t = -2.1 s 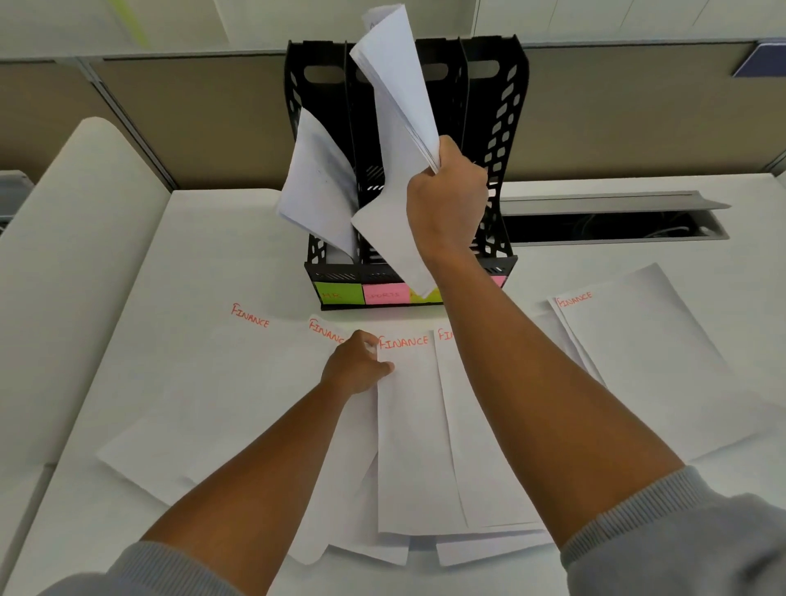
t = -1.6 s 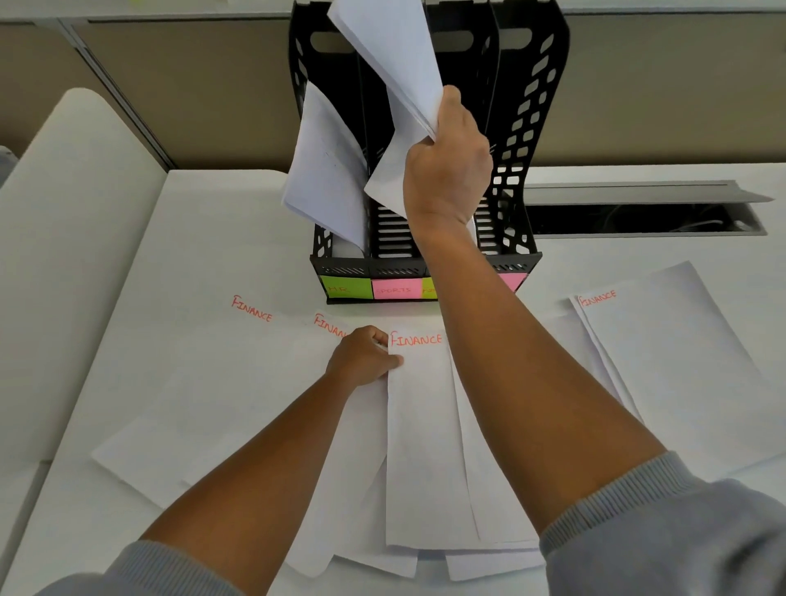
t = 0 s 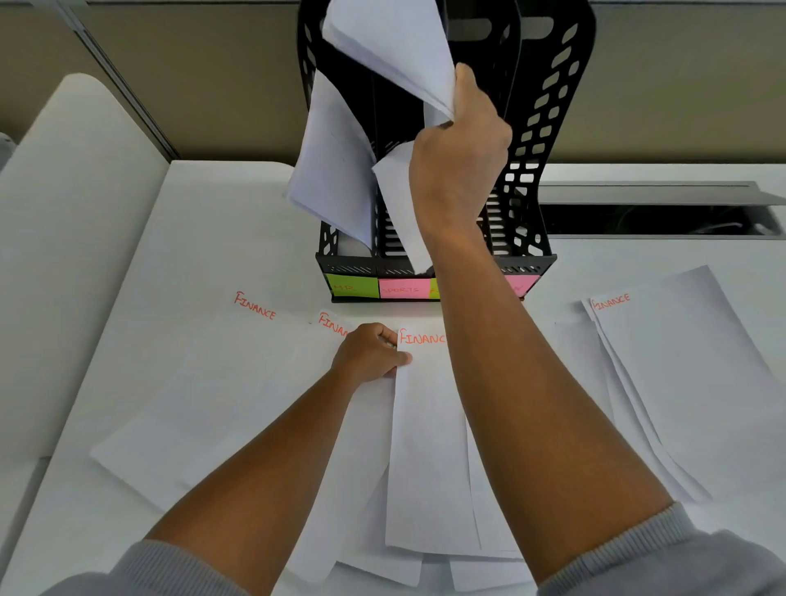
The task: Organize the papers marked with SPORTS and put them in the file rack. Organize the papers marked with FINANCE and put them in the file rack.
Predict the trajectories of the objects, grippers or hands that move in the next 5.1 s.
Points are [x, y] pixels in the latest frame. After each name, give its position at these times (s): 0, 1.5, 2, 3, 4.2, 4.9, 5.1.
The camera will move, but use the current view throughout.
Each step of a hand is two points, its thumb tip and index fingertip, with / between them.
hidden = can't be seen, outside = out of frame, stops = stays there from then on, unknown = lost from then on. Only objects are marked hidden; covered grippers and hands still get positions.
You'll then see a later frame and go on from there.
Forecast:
stack of SPORTS papers: [405, 86] [388, 92] [406, 157] [397, 173] stops
stack of FINANCE papers: [436, 440] [436, 440] [436, 440] [439, 440] [401, 404] [376, 411] [371, 408]
left hand: [412, 356]/[398, 343] [411, 355]/[401, 349] [410, 352]/[401, 357] [419, 400]/[412, 388] [363, 378]/[364, 364] [296, 375]/[278, 363] [297, 367]/[306, 377]
right hand: [450, 132]/[465, 72] [426, 164]/[438, 113] [394, 195]/[424, 169] [475, 422]/[488, 411] [448, 378]/[488, 360] [438, 408]/[435, 388] [430, 402]/[436, 379]

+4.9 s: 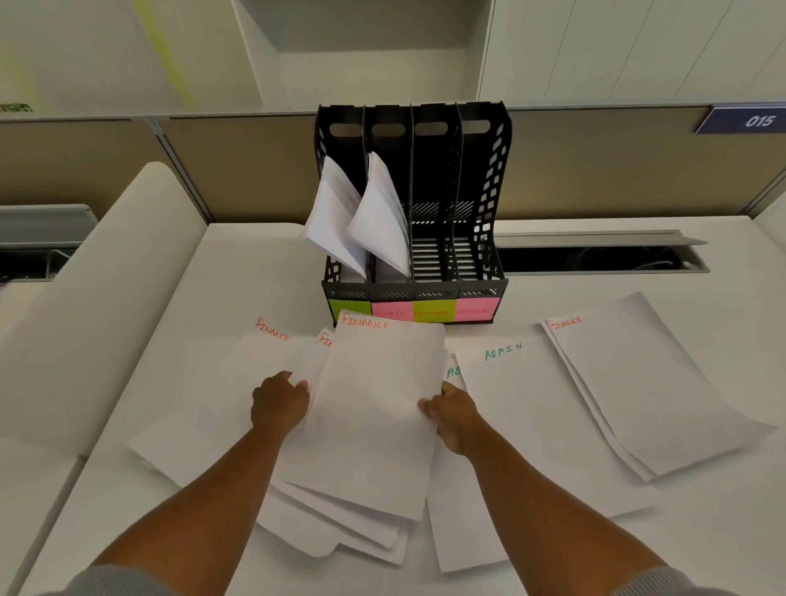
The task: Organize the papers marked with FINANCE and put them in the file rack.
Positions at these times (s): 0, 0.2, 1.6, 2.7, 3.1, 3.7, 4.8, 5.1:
stack of FINANCE papers: [368, 412] [364, 408] [392, 424] [391, 424] [389, 422] [389, 440] [446, 411] [465, 413]
left hand: [302, 380]/[287, 374] [303, 372]/[311, 383] [306, 392]/[306, 392] [304, 383]/[298, 369] [318, 372]/[318, 396] [413, 377]/[417, 387] [426, 387]/[411, 384] [446, 390]/[429, 385]
right hand: [420, 406]/[417, 389] [413, 400]/[419, 383] [437, 406]/[444, 397] [434, 403]/[441, 395] [433, 401]/[439, 392] [413, 396]/[423, 387] [511, 357]/[516, 366] [553, 386]/[571, 372]

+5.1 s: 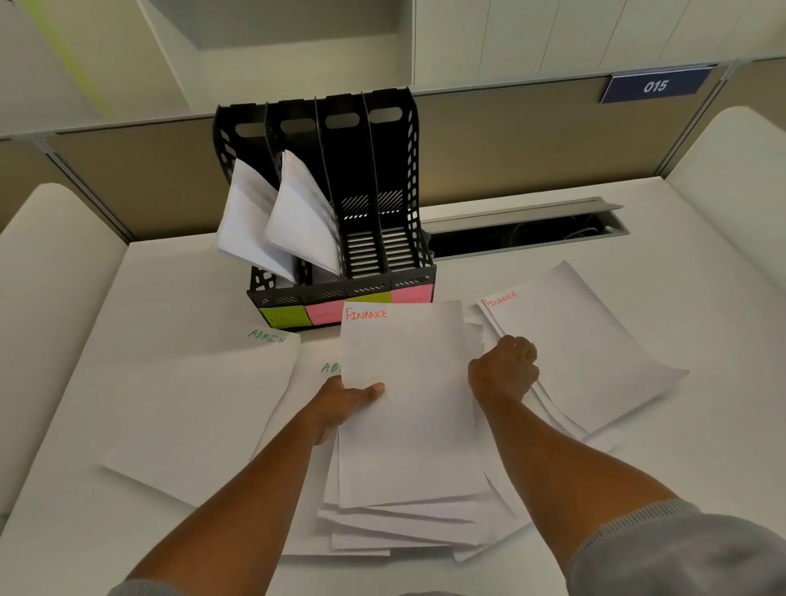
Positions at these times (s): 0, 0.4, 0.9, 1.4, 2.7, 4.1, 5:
stack of FINANCE papers: [408, 403] [418, 399] [418, 395] [412, 399] [398, 414] [332, 300] [326, 355]
left hand: [384, 384]/[370, 381] [394, 377]/[381, 374] [392, 373]/[380, 371] [387, 376]/[375, 372] [367, 364]/[360, 368] [304, 309]/[278, 296] [281, 333]/[254, 317]
right hand: [489, 363]/[505, 347] [502, 370]/[521, 356] [531, 373]/[525, 357] [465, 362]/[466, 366] [380, 382]/[380, 374] [371, 327]/[376, 309] [367, 356]/[377, 335]

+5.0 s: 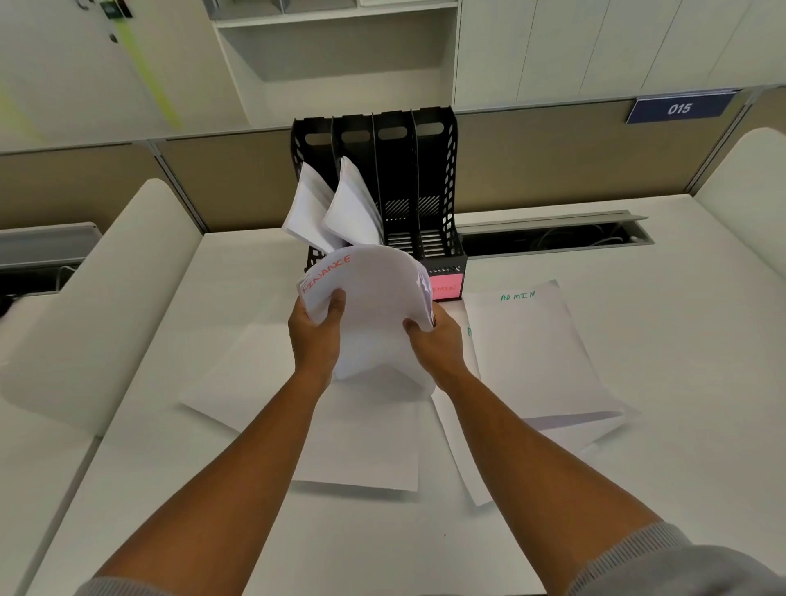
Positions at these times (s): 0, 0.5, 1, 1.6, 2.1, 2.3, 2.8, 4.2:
stack of FINANCE papers: [371, 313] [373, 315] [375, 304] [374, 313] [371, 317] [372, 316] [375, 311] [409, 187]
left hand: [339, 288]/[316, 278] [343, 303]/[329, 301] [347, 303]/[336, 301] [350, 313]/[320, 302] [327, 296]/[318, 290] [335, 296]/[320, 290] [333, 318]/[327, 312] [369, 348]/[363, 342]
right hand: [405, 317]/[413, 303] [405, 331]/[414, 313] [412, 340]/[411, 327] [401, 328]/[409, 318] [403, 322]/[412, 310] [406, 326]/[413, 312] [425, 330]/[419, 322] [446, 224]/[438, 218]

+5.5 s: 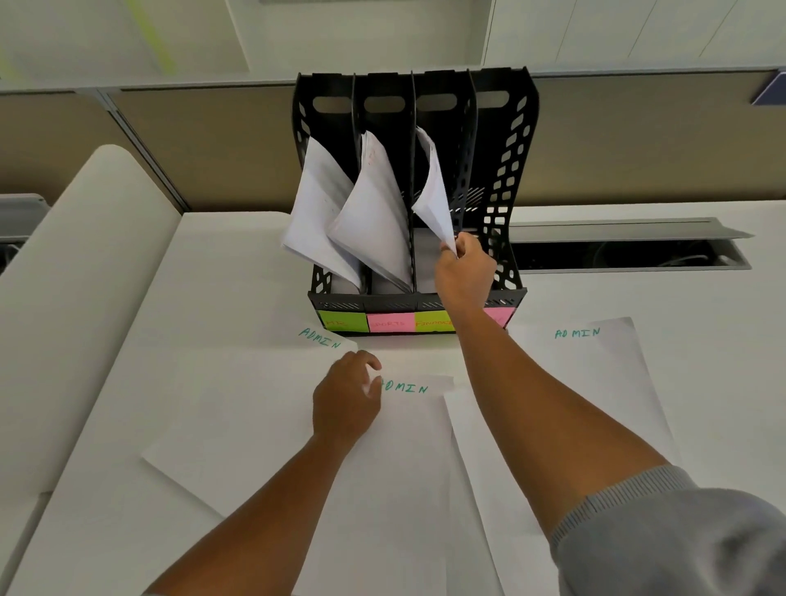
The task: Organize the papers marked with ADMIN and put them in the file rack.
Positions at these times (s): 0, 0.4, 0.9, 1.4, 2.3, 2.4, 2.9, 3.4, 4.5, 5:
stack of FINANCE papers: [434, 203] [425, 220] stops
stack of ADMIN papers: [383, 485] [383, 485] [383, 485] [361, 450] [351, 439] [351, 438] [376, 463] [380, 464] [398, 468] [405, 456]
left hand: [381, 382]/[377, 371] [338, 389]/[322, 366] [359, 395]/[348, 364] [375, 389]/[365, 378] [329, 443]/[273, 426] [339, 458]/[277, 432] [349, 477]/[300, 441] [335, 461]/[318, 462] [377, 459]/[366, 456] [373, 463]/[364, 452]
right hand: [448, 248]/[450, 257] [414, 292]/[417, 281] [399, 379]/[403, 377] [427, 409]/[430, 406] [456, 442]/[474, 429] [461, 453]/[482, 437] [485, 464]/[486, 446] [474, 455]/[474, 452] [418, 447]/[420, 441] [490, 487]/[507, 448]

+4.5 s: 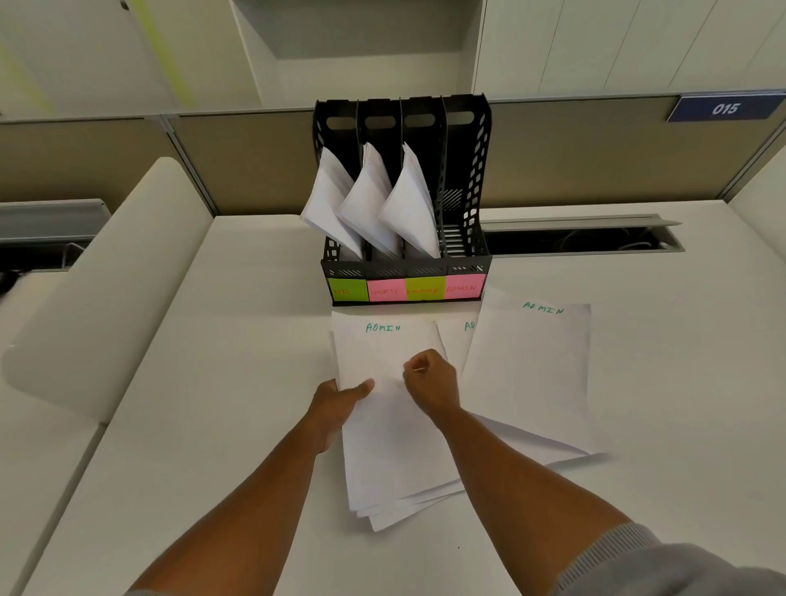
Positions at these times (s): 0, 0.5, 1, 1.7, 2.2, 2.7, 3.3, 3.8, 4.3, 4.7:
stack of ADMIN papers: [393, 412] [401, 407] [402, 408] [394, 406] [390, 400] [391, 397] [403, 405] [407, 399] [396, 346] [403, 261]
left hand: [374, 377]/[365, 383] [371, 389]/[364, 386] [372, 385]/[366, 384] [361, 388]/[354, 393] [355, 389]/[347, 391] [357, 386]/[350, 387] [367, 364]/[363, 373] [375, 375]/[370, 369] [357, 338]/[353, 330] [384, 275]/[358, 256]
right hand: [406, 369]/[408, 366] [466, 409]/[480, 380] [431, 375]/[427, 370] [380, 376]/[386, 397] [457, 392]/[471, 377] [466, 384]/[471, 384] [385, 374]/[402, 385] [430, 354]/[455, 344] [431, 334]/[447, 334] [424, 275]/[439, 275]

